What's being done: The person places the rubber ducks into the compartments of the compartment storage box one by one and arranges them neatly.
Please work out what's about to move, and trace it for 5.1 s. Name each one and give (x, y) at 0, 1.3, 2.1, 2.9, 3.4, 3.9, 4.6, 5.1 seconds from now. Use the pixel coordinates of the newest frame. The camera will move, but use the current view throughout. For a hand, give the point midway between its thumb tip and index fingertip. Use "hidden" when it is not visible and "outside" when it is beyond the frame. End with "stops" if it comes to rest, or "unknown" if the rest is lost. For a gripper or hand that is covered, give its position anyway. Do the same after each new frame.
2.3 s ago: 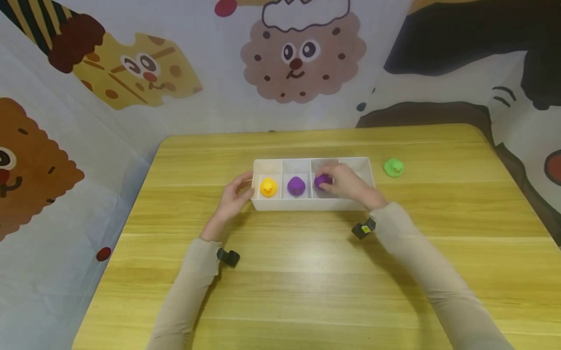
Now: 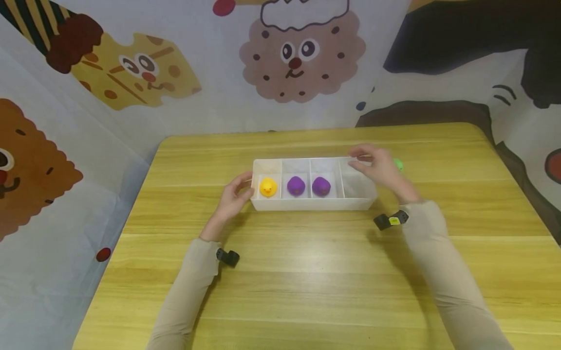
green rubber duck: (397, 166) (397, 166) (393, 167) (394, 166) (399, 163) (399, 159) (397, 152) (390, 150)
right hand: (352, 158) (396, 154) (398, 162) (400, 162) (404, 159) (405, 156) (405, 150) (398, 148)

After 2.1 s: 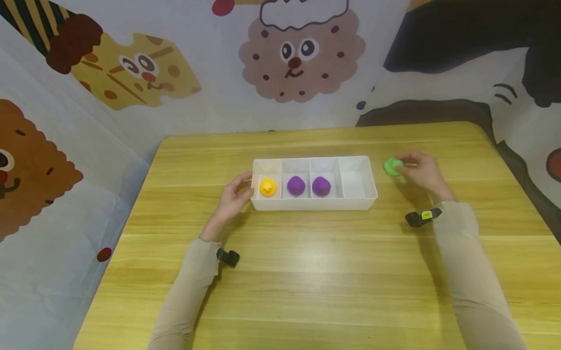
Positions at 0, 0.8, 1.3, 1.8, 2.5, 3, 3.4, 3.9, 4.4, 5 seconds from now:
green rubber duck: (393, 166) (395, 165) (399, 162) (399, 158) (397, 152) (390, 149) (379, 150) (366, 153) (357, 165) (350, 180)
right hand: (398, 162) (400, 162) (404, 159) (406, 155) (405, 149) (398, 148) (386, 148) (372, 152) (362, 163) (353, 179)

